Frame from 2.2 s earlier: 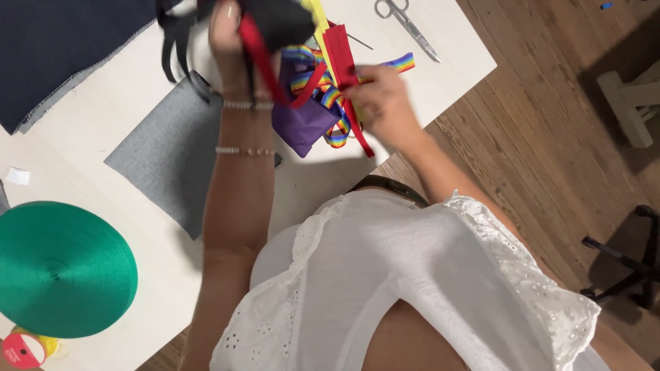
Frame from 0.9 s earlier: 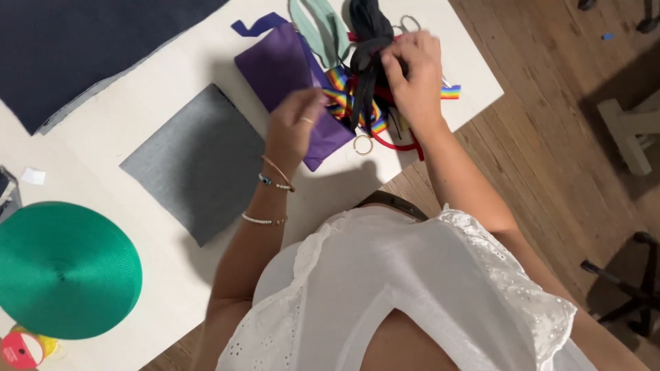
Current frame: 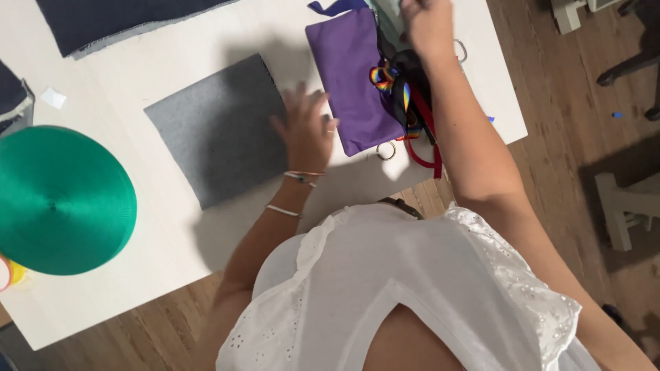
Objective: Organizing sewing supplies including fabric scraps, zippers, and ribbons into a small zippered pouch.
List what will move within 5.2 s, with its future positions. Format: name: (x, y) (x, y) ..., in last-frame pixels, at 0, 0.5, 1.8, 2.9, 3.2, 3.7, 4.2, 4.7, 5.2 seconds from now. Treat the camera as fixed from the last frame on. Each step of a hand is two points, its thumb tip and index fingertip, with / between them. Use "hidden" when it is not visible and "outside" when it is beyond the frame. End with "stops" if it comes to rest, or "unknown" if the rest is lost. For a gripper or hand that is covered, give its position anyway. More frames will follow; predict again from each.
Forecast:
folded denim piece: (219, 129) (219, 129) (219, 129) (234, 136) (230, 138) (246, 126) stops
mint green zipper: (389, 19) hidden (235, 224) (179, 318) (179, 318) (230, 256) (218, 225) (223, 225) (223, 241)
left hand: (336, 122)/(328, 94) (268, 144)/(269, 121) (206, 208)/(205, 209) (217, 178)/(210, 170) (211, 168)/(208, 162) (184, 132)/(169, 117) (229, 178)/(233, 183) (215, 188)/(220, 188) (212, 190)/(222, 189)

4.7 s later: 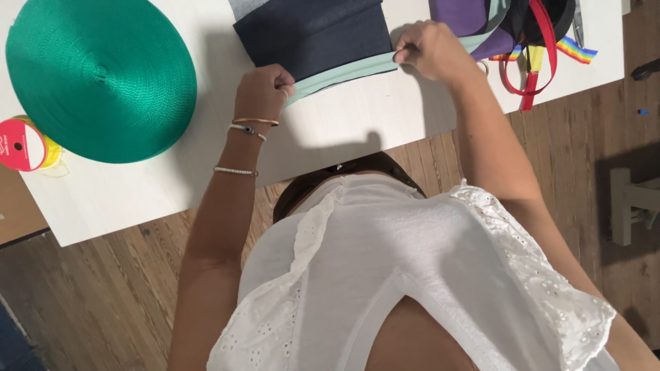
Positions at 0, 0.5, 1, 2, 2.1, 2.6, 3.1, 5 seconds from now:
mint green zipper: (376, 64) (376, 81) (443, 69) (524, 13) (492, 16) (388, 83) (391, 103) (370, 92)
left hand: (285, 88)/(291, 89) (284, 88)/(294, 90) (296, 63)/(302, 70) outside (295, 35)/(297, 27) (270, 99)/(270, 96) (272, 107)/(274, 108) unknown
right hand: (395, 57)/(403, 62) (399, 64)/(406, 63) (431, 76)/(435, 75) (461, 76)/(459, 85) (454, 68)/(451, 75) (393, 64)/(416, 66) (400, 71)/(412, 60) (307, 131)/(312, 106)

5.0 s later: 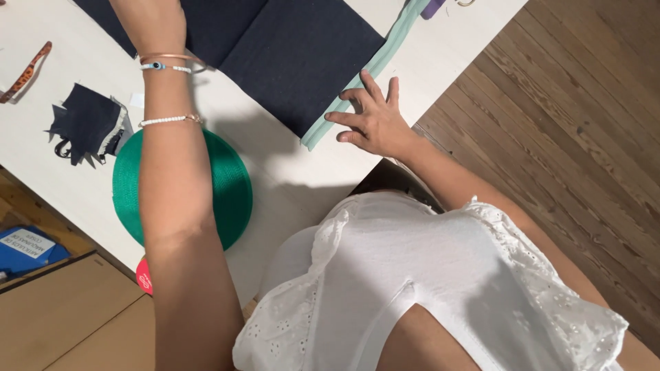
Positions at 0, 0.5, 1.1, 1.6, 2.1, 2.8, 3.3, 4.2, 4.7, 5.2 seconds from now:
folded denim piece: hidden (280, 50) (298, 54) (300, 56) (300, 56) (298, 63) stops
mint green zipper: (369, 72) (368, 68) (380, 57) (390, 36) (378, 57) (360, 73) (361, 75) (342, 100) stops
purple zippered pouch: (433, 8) (433, 8) (433, 8) (433, 8) (433, 8) (433, 8) (433, 8) (433, 8) outside outside
right hand: (338, 140)/(329, 118) (338, 139)/(328, 117) (340, 139)/(335, 100) (356, 97)/(357, 84) (395, 58)/(380, 25) (385, 37)/(380, 33) (383, 46)/(379, 32) (430, 34)/(426, 21) outside outside

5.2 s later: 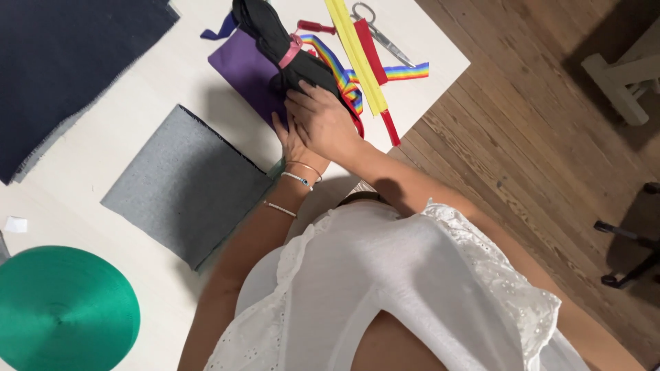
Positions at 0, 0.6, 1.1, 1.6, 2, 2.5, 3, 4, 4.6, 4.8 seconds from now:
yellow zipper: (356, 54) (362, 68) (379, 80) (204, 230) (204, 239) (213, 234) (213, 235) (220, 231) (246, 241) (249, 240)
purple zippered pouch: (253, 74) (246, 69) (246, 208) stops
black zipper bundle: (287, 52) (316, 45) (316, 45) hidden hidden hidden hidden hidden hidden hidden
rainbow ribbon: (342, 80) (328, 74) stops
narrow red looped strip: (356, 122) (344, 106) stops
left hand: (327, 136)/(318, 102) (321, 121)/(311, 89) (224, 212)/(226, 200) (193, 242)/(195, 248) (186, 249)/(187, 243) (187, 250)/(191, 251) (179, 256)/(192, 257) (185, 257)/(193, 256) (192, 243)/(214, 232) (226, 239)/(212, 225)
right hand: (293, 116)/(283, 100) (361, 102)/(385, 96) (375, 101)/(376, 113) (242, 180)/(237, 170) (245, 190)/(252, 183) (258, 187)/(259, 181) (259, 186)/(259, 178) (258, 188)/(258, 184) (248, 214)/(257, 195) (251, 212)/(258, 191)

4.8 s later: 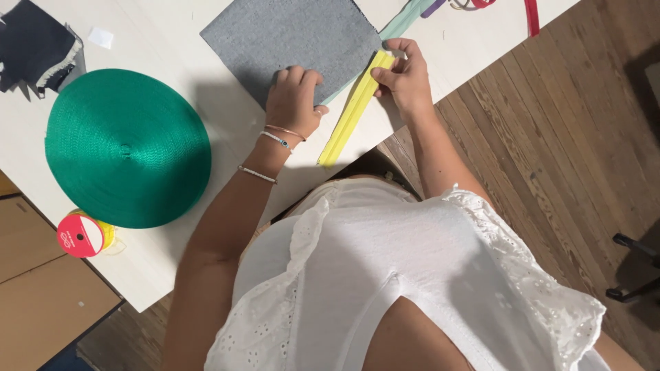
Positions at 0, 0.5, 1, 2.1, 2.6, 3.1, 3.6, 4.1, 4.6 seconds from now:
mint green zipper: (397, 25) (397, 25) (397, 25) outside (484, 62) stops
yellow zipper: (355, 107) (347, 100) (347, 99) (349, 102) (348, 103) (339, 95) (328, 114) (333, 72) (338, 77)
left hand: (322, 109)/(317, 85) (290, 63)/(289, 71) (292, 63)/(291, 68) (291, 66)/(291, 72) (295, 63)/(293, 71) (295, 65)/(293, 69) (286, 69)/(295, 70) (313, 83)/(310, 79) (302, 79)/(309, 79)
right hand: (372, 68)/(386, 47) (378, 67)/(390, 49) (376, 66)/(387, 50) outside (372, 111)/(370, 101) (336, 136)/(328, 109) (347, 89)/(345, 94) (330, 88)/(329, 82) (325, 93)/(327, 91)

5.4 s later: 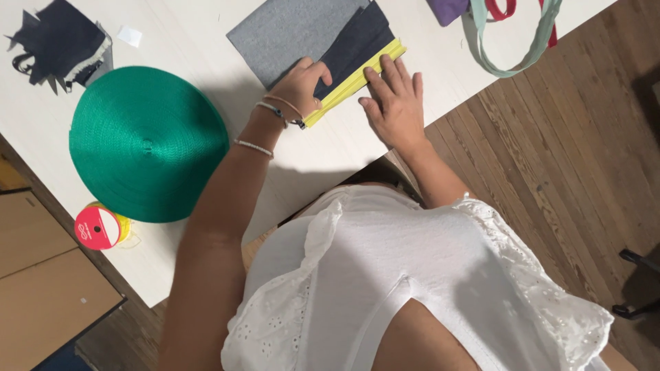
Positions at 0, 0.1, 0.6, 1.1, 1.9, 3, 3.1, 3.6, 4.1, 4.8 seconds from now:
folded denim piece: (312, 46) (313, 49) (314, 48) (314, 44) (324, 31) stops
purple zippered pouch: (448, 10) (448, 10) (448, 10) (448, 10) outside outside outside outside outside outside
left hand: (315, 103)/(326, 85) (312, 102)/(326, 84) (319, 103)/(327, 82) (312, 105)/(327, 83) outside outside outside outside outside outside
right hand: (360, 100)/(367, 69) (354, 108)/(358, 77) (317, 151)/(308, 119) (362, 91)/(371, 55) (418, 20)/outside outside outside outside outside outside

